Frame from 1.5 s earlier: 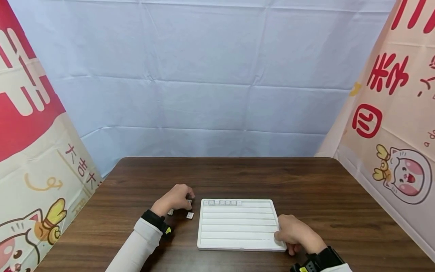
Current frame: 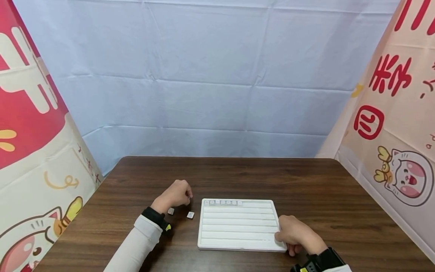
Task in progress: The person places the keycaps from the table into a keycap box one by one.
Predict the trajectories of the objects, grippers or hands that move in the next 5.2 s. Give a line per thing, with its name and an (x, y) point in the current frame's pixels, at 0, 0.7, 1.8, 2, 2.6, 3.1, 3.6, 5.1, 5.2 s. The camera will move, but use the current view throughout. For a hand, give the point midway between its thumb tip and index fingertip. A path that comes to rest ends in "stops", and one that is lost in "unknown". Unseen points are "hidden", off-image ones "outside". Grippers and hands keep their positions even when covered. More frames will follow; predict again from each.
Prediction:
small white keycap: hidden (191, 194) (192, 193) (191, 194) (193, 191) (193, 190) (196, 191) (199, 192) (201, 192)
left hand: (195, 199) (198, 194) (198, 193) (197, 194) (199, 194) (199, 191) (202, 192) (204, 194) (206, 194)

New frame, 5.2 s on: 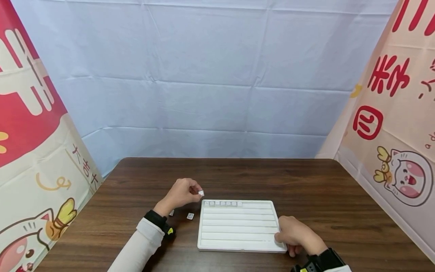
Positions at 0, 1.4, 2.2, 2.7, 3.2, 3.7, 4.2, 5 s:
small white keycap: (201, 193) (221, 196) (228, 197) (234, 196) (240, 199) (243, 200) (246, 201) (246, 203)
left hand: (206, 195) (226, 197) (234, 198) (239, 197) (245, 200) (248, 201) (251, 202) (250, 205)

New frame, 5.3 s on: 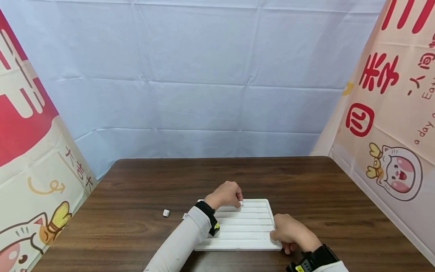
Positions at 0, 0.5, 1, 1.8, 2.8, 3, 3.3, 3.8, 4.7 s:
left hand: (245, 204) (245, 204) (245, 203) (239, 202) (212, 202) (208, 204) (202, 208) (197, 212) (191, 218)

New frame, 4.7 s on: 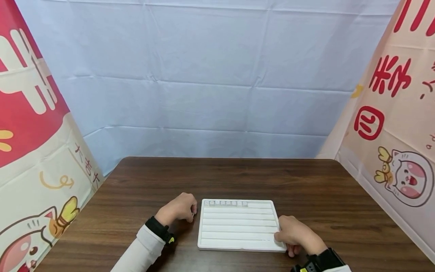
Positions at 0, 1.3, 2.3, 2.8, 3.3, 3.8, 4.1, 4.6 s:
small white keycap: hidden (193, 207) (200, 204) (206, 202) (216, 201) (223, 201) (226, 201) (233, 201)
left hand: (196, 217) (197, 208) (206, 206) (213, 204) (222, 202) (229, 202) (232, 203) (238, 203)

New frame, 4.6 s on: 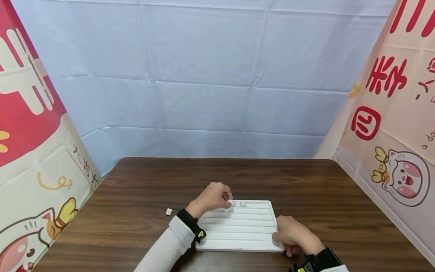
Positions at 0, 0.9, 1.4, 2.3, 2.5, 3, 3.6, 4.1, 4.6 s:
small white keycap: (230, 202) (242, 199) (245, 200) (249, 202) (249, 202) (250, 203) hidden hidden (248, 203)
left hand: (236, 203) (247, 201) (250, 202) (254, 204) (253, 204) (254, 205) (254, 204) (256, 201) (252, 200)

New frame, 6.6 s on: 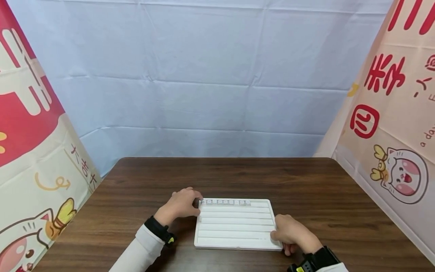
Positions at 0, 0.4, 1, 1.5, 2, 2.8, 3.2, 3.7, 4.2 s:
left hand: (206, 206) (196, 207) (180, 212) (177, 214) (176, 212) (175, 201) (176, 200) (180, 200) (179, 201)

